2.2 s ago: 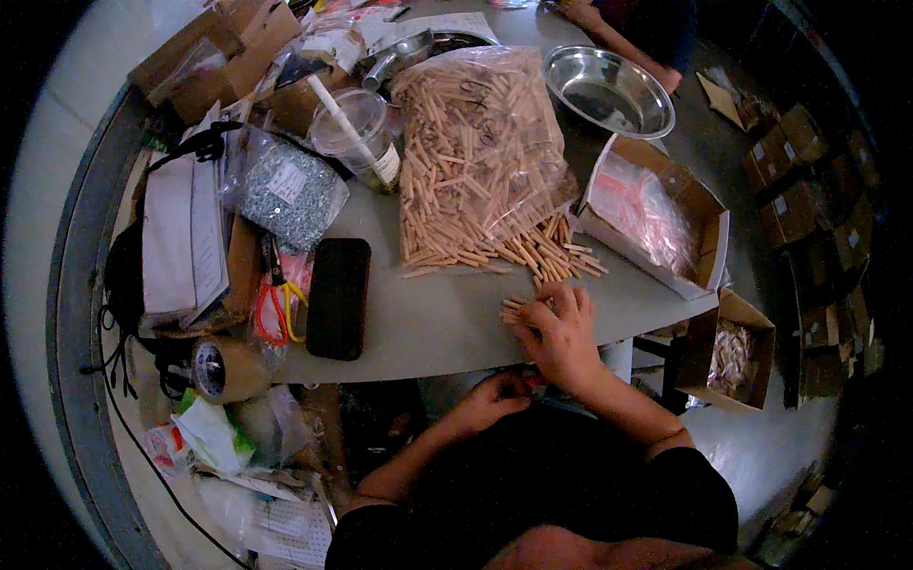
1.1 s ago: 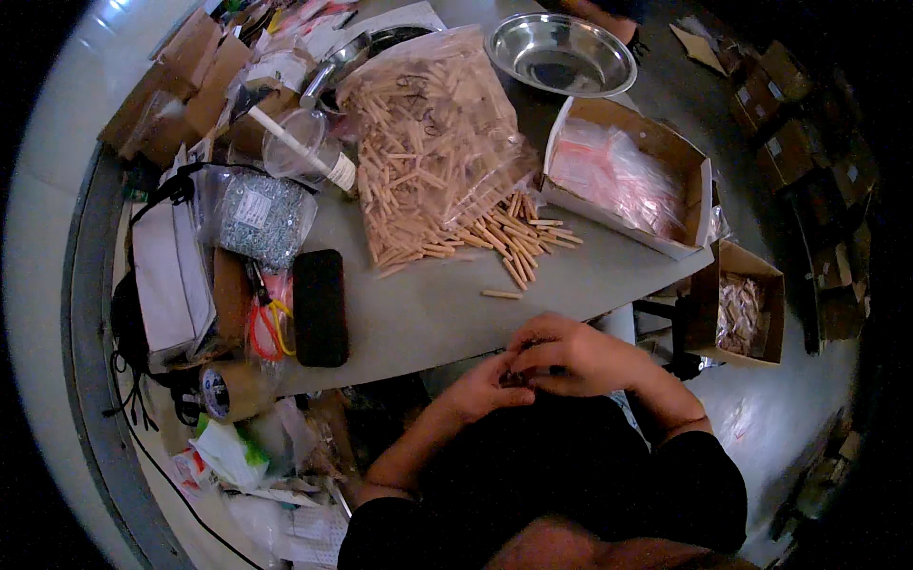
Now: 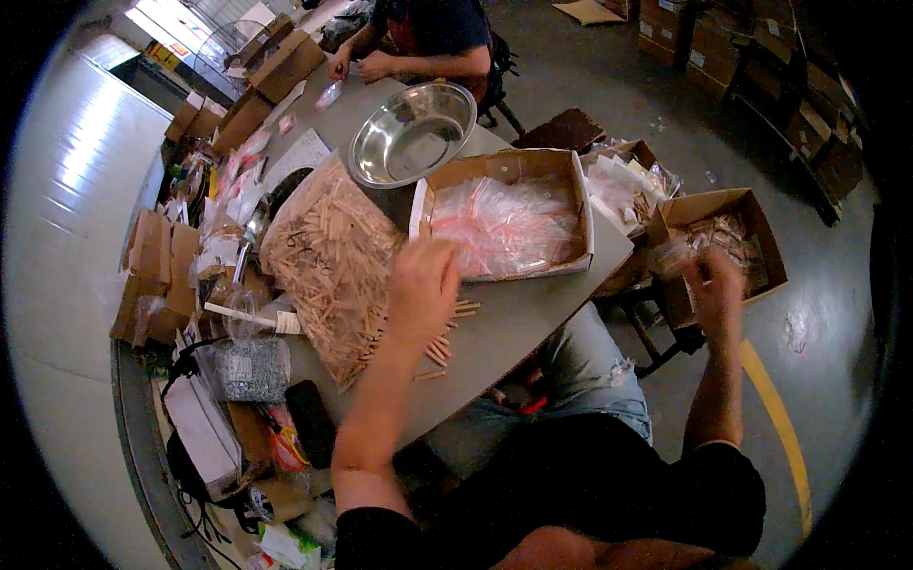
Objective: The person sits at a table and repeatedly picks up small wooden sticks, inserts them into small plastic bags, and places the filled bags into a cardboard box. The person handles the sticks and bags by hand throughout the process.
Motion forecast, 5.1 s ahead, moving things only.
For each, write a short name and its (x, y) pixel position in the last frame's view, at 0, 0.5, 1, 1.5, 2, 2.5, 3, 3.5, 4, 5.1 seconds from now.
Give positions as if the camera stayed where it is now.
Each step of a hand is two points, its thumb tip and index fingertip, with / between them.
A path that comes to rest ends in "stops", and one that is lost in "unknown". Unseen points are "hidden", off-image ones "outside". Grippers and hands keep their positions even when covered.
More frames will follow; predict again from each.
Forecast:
small clear zip bag: hidden (448, 218) (410, 280) (415, 424) (507, 407) (510, 412) (482, 408) (504, 395) (708, 236) hidden
bunch of small wooden sticks: hidden hidden hidden (456, 341) (466, 356) (474, 379) (483, 405) (507, 390) (708, 239) hidden
left hand: (456, 261)/(458, 251) (443, 215)/(440, 212) (406, 270)/(402, 276) (423, 420)/(418, 419) (529, 416)/(525, 408) (525, 412)/(525, 404) (509, 415)/(497, 390) (498, 396)/(491, 394) (453, 247)/(454, 246) (408, 240)/(404, 234)
right hand: (682, 273)/(692, 274) (621, 302)/(632, 291) (479, 348)/(479, 332) (465, 352)/(463, 333) (486, 351)/(474, 344) (509, 405)/(488, 406) (503, 415)/(495, 408) (514, 399)/(507, 387) (705, 253)/(712, 252) (501, 322)/(495, 310)

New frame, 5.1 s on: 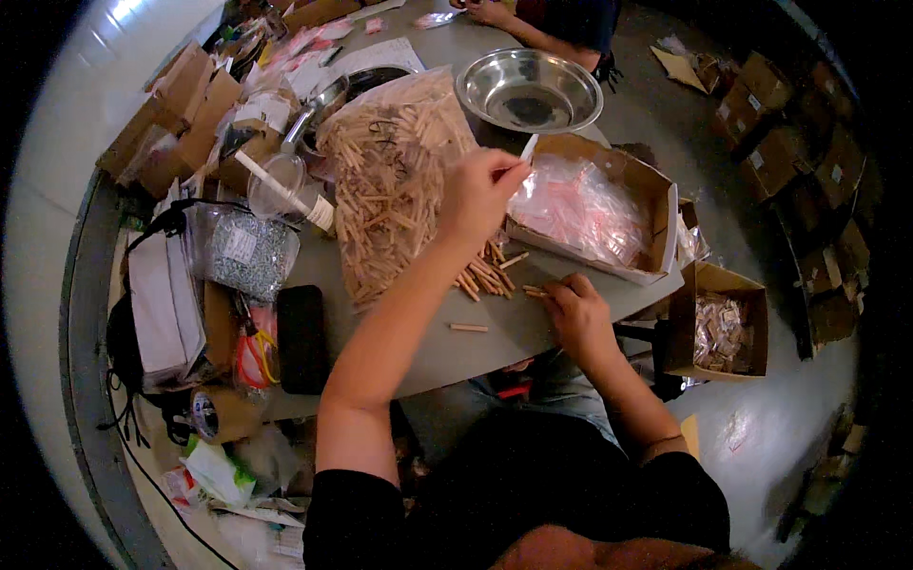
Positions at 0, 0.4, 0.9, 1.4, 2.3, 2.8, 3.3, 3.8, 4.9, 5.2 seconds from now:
small clear zip bag: hidden hidden (545, 180) (481, 251) (501, 402) (501, 399) (528, 372) (606, 337) hidden hidden
bunch of small wooden sticks: (536, 292) (533, 294) (503, 313) (462, 328) (487, 371) (500, 398) (533, 369) (603, 339) hidden hidden
left hand: (510, 182)/(505, 176) (555, 169)/(554, 174) (552, 166)/(551, 160) (483, 231)/(486, 235) (513, 404)/(517, 400) (515, 409)/(526, 388) (520, 373)/(516, 368) (568, 307)/(565, 286) (452, 385)/(441, 362) (447, 391)/(447, 383)
right hand: (549, 301)/(549, 287) (553, 307)/(546, 287) (523, 326)/(515, 312) (476, 342)/(466, 326) (502, 364)/(482, 360) (518, 403)/(496, 395) (537, 383)/(537, 369) (617, 344)/(623, 343) (463, 331)/(454, 274) (491, 333)/(496, 273)

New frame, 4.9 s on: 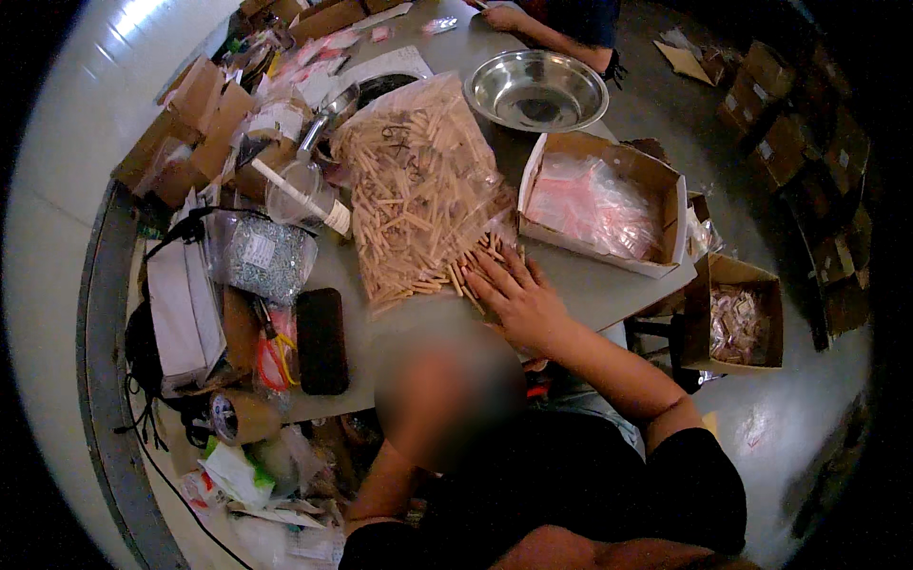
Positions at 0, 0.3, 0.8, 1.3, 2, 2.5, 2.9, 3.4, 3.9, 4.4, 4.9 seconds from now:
small clear zip bag: hidden hidden hidden hidden (532, 385) (564, 359) (632, 344) (749, 327) hidden hidden hidden
bunch of small wooden sticks: hidden (515, 304) (517, 313) (520, 350) (532, 384) (591, 365) (635, 347) (748, 330) hidden hidden hidden
left hand: (471, 383)/(460, 360) (466, 389)/(466, 381) (499, 412)/(489, 415) (537, 398)/(542, 386) (548, 402)/(553, 369) (556, 362)/(555, 356) (623, 344)/(622, 338) (536, 218)/(538, 204) (537, 212)/(536, 208) (548, 189)/(549, 176) (552, 171)/(554, 161)
right hand: (482, 330)/(472, 273) (509, 330)/(513, 271) (528, 330)/(531, 293) (536, 350)/(525, 338) (547, 396)/(537, 385) (568, 375)/(572, 359) (624, 358)/(634, 344) (746, 317)/(750, 326) (667, 319)/(676, 319) (594, 321)/(603, 315) (577, 304)/(576, 283)

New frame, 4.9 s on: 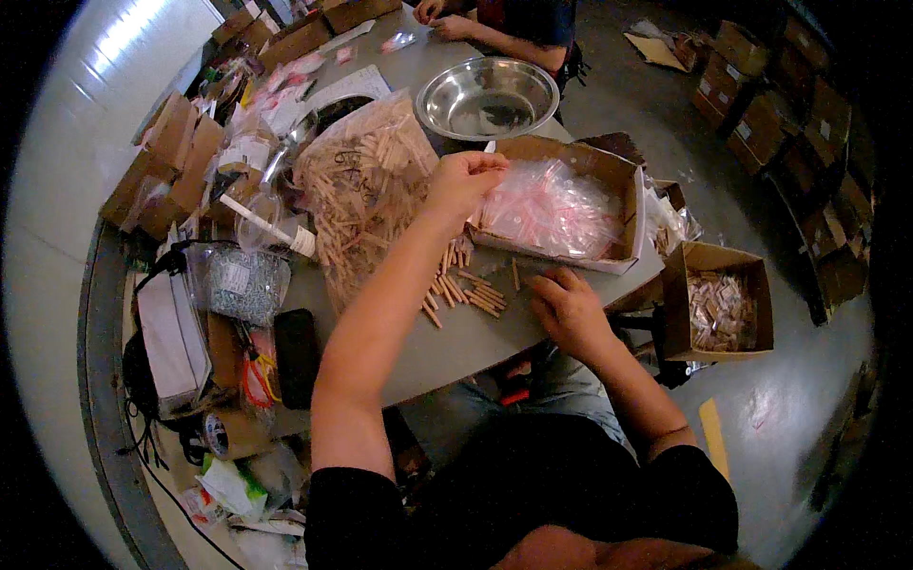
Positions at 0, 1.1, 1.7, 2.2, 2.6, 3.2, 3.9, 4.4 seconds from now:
small clear zip bag: (489, 191) (437, 307) (506, 406) (495, 415) (499, 414) (493, 407) (508, 387) (507, 401)
bunch of small wooden sticks: (486, 299) (496, 316) (498, 318) (499, 315) (499, 315) (504, 319) (488, 324) hidden
left hand: (502, 178)/(505, 168) (442, 298)/(438, 302) (503, 406)/(502, 412) (497, 417)/(493, 411) (513, 424)/(515, 412) (513, 416)/(503, 411) (528, 389)/(517, 387) (515, 393)/(525, 384)
right hand: (539, 307)/(536, 286) (516, 332)/(515, 309) (523, 333)/(518, 307) (531, 318)/(528, 300) (535, 313)/(534, 304) (530, 329)/(536, 316) (514, 330)/(506, 313) (516, 395)/(494, 384)

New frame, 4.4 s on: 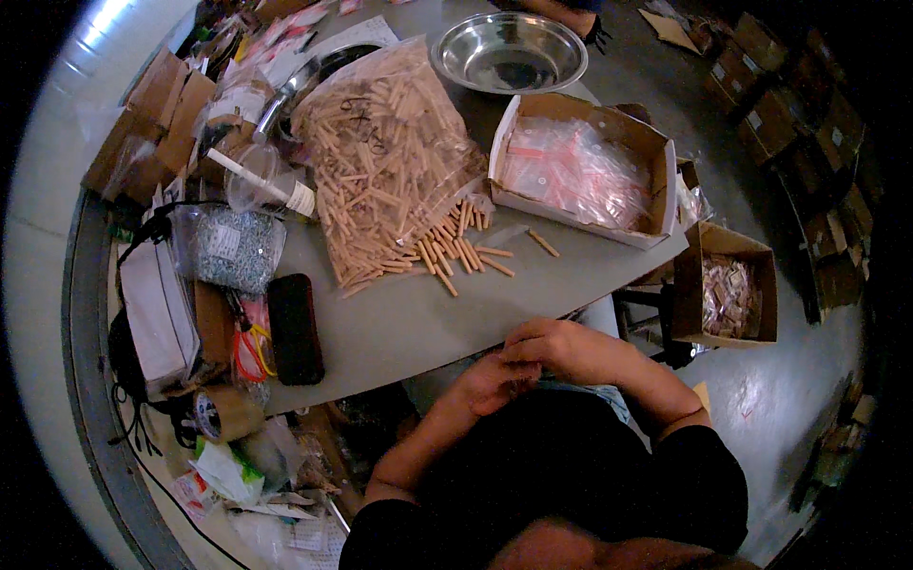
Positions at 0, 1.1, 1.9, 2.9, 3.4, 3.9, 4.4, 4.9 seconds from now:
small clear zip bag: (519, 376) (658, 283) hidden hidden hidden hidden hidden hidden
small clear zip bag: hidden hidden (533, 142) (486, 394) (492, 380) (504, 368) (500, 369) (506, 358)
bunch of small wooden sticks: hidden hidden hidden (492, 290) (448, 301) (474, 322) (490, 338) (507, 357)
left hand: (529, 369)/(538, 358) (555, 225)/(552, 217) (530, 138)/(535, 126) (493, 398)/(495, 395) (510, 389)/(507, 383) (516, 371)/(520, 360) (512, 370)/(516, 360) (528, 369)/(520, 341)
right hand: (534, 372)/(511, 360) (667, 296)/(674, 297) (615, 303)/(622, 288) (510, 303)/(496, 289) (471, 318)/(450, 304) (502, 325)/(481, 310) (509, 371)/(483, 366) (529, 375)/(516, 364)

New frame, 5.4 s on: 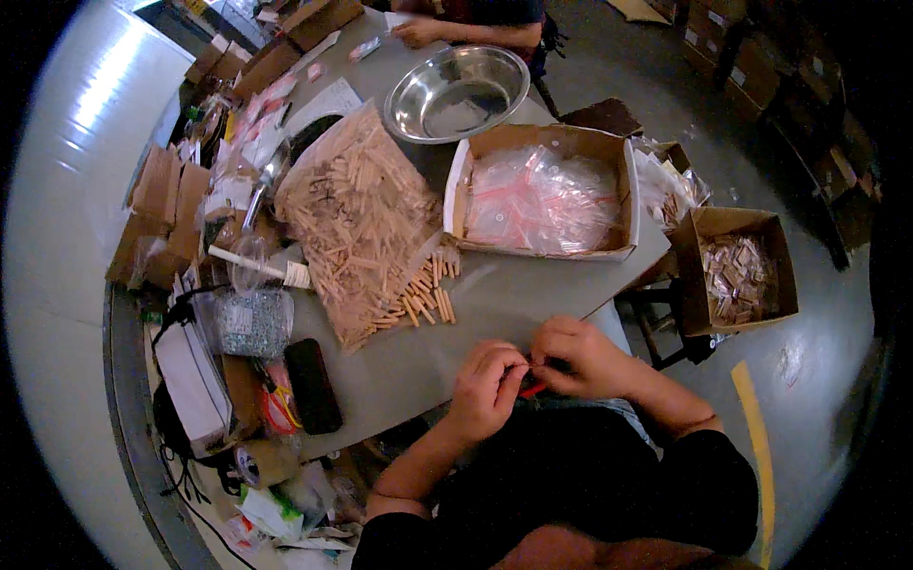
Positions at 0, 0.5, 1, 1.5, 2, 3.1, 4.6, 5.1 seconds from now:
small clear zip bag: (531, 366) (751, 260) hidden hidden hidden hidden hidden hidden
small clear zip bag: hidden hidden (493, 192) (403, 273) (474, 429) (510, 393) (528, 386) (748, 260)
bunch of small wooden sticks: (536, 363) (751, 263) hidden hidden hidden hidden hidden hidden
bunch of small wooden sticks: (444, 305) (444, 305) (444, 305) (443, 304) (459, 337) (471, 338) (536, 377) (750, 264)
left hand: (521, 366)/(517, 363) (486, 200)/(485, 193) (494, 187)/(479, 186) (398, 261)/(403, 251) (471, 427)/(478, 418) (530, 397)/(522, 396) (519, 383)/(513, 380) (507, 215)/(497, 206)
right hand: (537, 372)/(542, 362) (739, 271)/(748, 276) (631, 304)/(641, 298) (476, 314)/(455, 304) (484, 333)/(460, 321) (495, 332)/(480, 312) (539, 394)/(538, 381) (732, 271)/(739, 273)

